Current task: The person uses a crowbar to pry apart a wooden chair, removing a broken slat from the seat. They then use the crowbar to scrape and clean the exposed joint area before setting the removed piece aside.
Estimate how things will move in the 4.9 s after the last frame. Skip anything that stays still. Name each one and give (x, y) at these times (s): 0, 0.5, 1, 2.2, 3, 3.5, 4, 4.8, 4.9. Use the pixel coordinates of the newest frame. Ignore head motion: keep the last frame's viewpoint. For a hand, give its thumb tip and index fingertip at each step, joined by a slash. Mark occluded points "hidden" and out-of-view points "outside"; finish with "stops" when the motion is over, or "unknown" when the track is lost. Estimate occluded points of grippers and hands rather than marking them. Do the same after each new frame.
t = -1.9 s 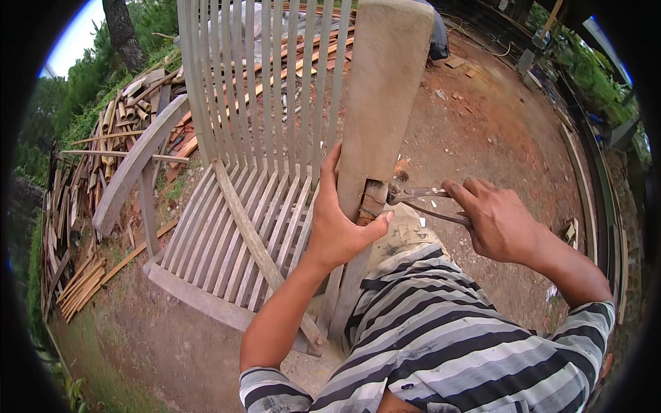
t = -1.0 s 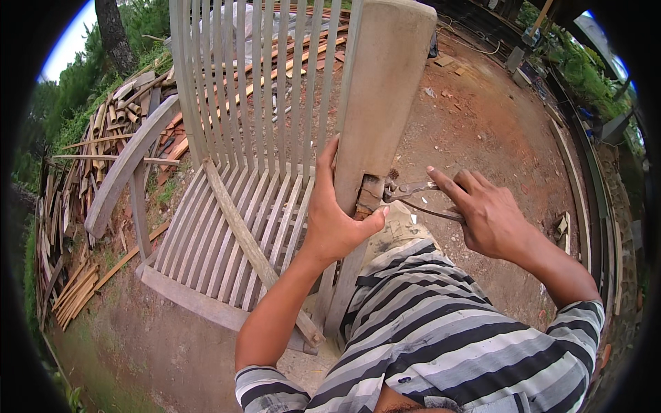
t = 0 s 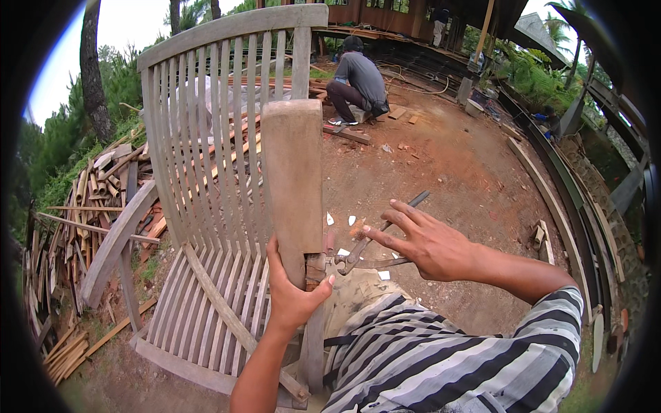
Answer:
metal pincers with dark handles: (377, 246) (372, 253) (365, 257) (351, 234) (352, 237) (355, 232) (353, 231) (350, 259) (348, 259)
notched wooden chair armrest: (294, 191) (299, 192) (293, 192) (297, 209) (308, 208) (308, 208) (307, 207) (307, 200) (303, 201)
right hand: (413, 249)/(369, 228) (404, 261)/(374, 227) (373, 275)/(368, 236) (342, 224)/(353, 209) (336, 217)/(346, 204) (337, 213)/(348, 198) (334, 212)/(341, 197) (327, 289)/(337, 253) (326, 290)/(335, 254)

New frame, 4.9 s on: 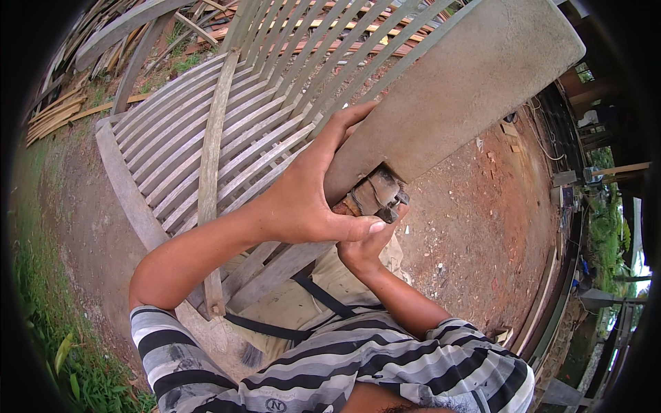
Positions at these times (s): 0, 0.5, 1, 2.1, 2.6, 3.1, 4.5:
metal pincers with dark handles: (393, 209) (436, 191) (388, 249) (425, 172) (420, 166) (422, 169) (350, 280)
notched wooden chair armrest: (434, 108) (446, 113) (420, 107) (404, 106) (414, 108) (416, 107) (405, 100)
left hand: (375, 234)/(370, 107) (370, 231)/(378, 107) (368, 227)/(361, 105) (366, 228)/(353, 100) (369, 228)/(359, 101) (372, 231)/(358, 102) (363, 241)/(354, 101)
right hand: (342, 216)/(385, 189) (425, 170)/(438, 144) (377, 266)/(371, 242) (407, 160)/(418, 152) (401, 153)/(416, 147) (414, 148)/(439, 145) (346, 294)/(333, 281)

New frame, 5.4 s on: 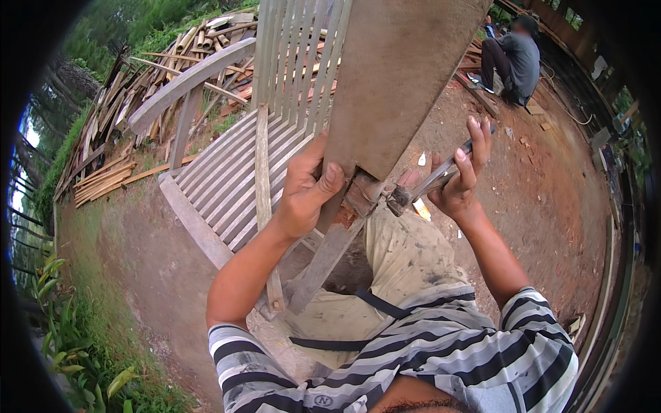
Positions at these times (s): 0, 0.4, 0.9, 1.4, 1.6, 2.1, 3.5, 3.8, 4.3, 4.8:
metal pincers with dark handles: (436, 177) (430, 173) (414, 223) (449, 184) (446, 178) (431, 186) stops
notched wooden chair armrest: (393, 95) (401, 92) (407, 96) (407, 91) (407, 90) (406, 92) (402, 93) (400, 93) stops
left hand: (341, 164)/(351, 123) (343, 160)/(351, 117) (338, 144)/(361, 119) (344, 136)/(351, 161) (339, 146)/(353, 158) (334, 146)/(358, 151) (331, 151)/(352, 163) (330, 151)/(351, 163) (331, 148)/(349, 164) (333, 146)/(347, 163)
right hand: (431, 155)/(454, 148) (432, 141)/(451, 142) (405, 228)/(397, 216) (431, 180)/(455, 150) (429, 169)/(454, 151) (417, 168)/(436, 164) (433, 154)/(442, 149) (431, 154)/(442, 150) (428, 156)/(442, 151) (407, 165)/(448, 133)

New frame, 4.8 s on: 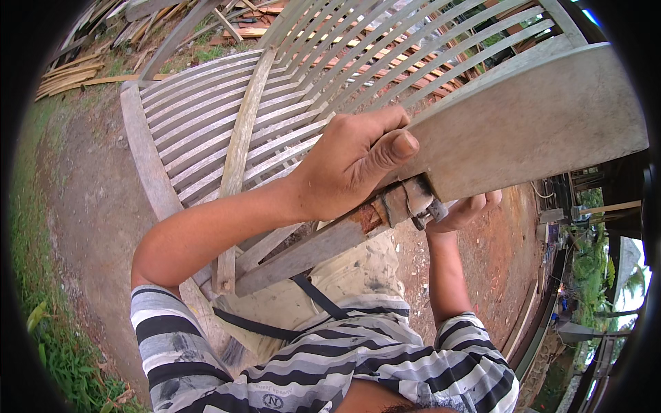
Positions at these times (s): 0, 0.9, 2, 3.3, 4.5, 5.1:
left hand: (425, 146)/(384, 156) (413, 141)/(405, 136) (417, 139)/(412, 130) (418, 144)/(391, 156) (413, 143)/(392, 158) (414, 143)/(397, 153)
right hand: (413, 178)/(473, 172) (423, 186)/(444, 183) (424, 172)/(462, 150) (439, 186)/(458, 158) (429, 187)/(447, 149) (421, 187)/(445, 153)

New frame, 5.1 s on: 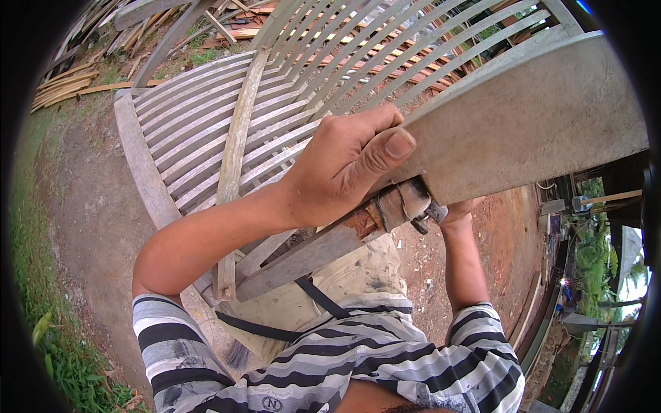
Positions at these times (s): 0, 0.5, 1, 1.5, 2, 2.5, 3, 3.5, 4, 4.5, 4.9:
metal pincers with dark handles: (432, 216) (430, 220) (398, 246) (353, 278) (440, 167) (430, 163) (419, 170) (403, 168) (400, 150) (391, 166) (383, 187)
notched wooden chair armrest: (491, 132) (500, 135) (514, 134) (472, 90) (510, 149) (504, 156) (444, 215) (486, 106) stops
left hand: (409, 143)/(393, 152) (413, 141)/(387, 156) (395, 137)/(396, 132) (349, 111)/(359, 108) (377, 123)/(366, 137) (377, 177)/(350, 155) (340, 219)/(337, 211) (332, 202)/(328, 197) (334, 204)/(339, 193) (330, 215)/(346, 196) (390, 266)/(391, 249)
right hand: (420, 184)/(443, 148) (378, 193)/(401, 164) (380, 250)/(397, 245) (352, 314)/(349, 295) (424, 168)/(412, 155) (415, 164)/(403, 152) (411, 168)/(397, 160) (392, 185)/(399, 168) (378, 175)/(386, 167) (375, 164)/(377, 137) (356, 176)/(368, 148)

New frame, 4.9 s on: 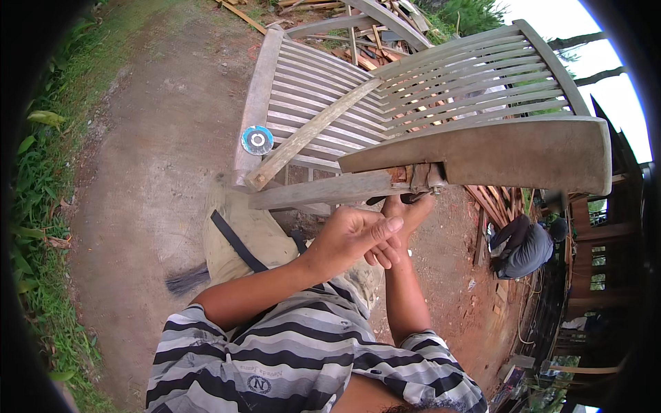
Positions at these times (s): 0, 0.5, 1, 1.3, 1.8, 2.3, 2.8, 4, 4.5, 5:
metal pincers with dark handles: (405, 197) (424, 206) (470, 163) (475, 155) (448, 173) (438, 183) hidden (461, 205) (375, 277) (429, 228)
notched wooden chair armrest: (485, 153) (480, 126) (448, 145) (464, 128) (478, 131) (483, 142) (478, 154) (499, 142) (488, 145) (498, 143)
left hand: (391, 216)/(391, 227) (401, 196)/(411, 125) (405, 192)/(407, 136) (401, 188)/(381, 139) (390, 179)/(376, 142) (393, 189)/(388, 152) (392, 204)/(392, 165) (412, 197)/(418, 144) stops
right hand: (392, 178)/(410, 165) (407, 191)/(414, 181) (454, 167)/(447, 131) (468, 137)/(466, 110) (474, 162)/(470, 111) (476, 180)/(472, 116) (481, 200)/(480, 124) (484, 189)/(471, 174) (365, 288)/(359, 267) (437, 238)/(457, 213)

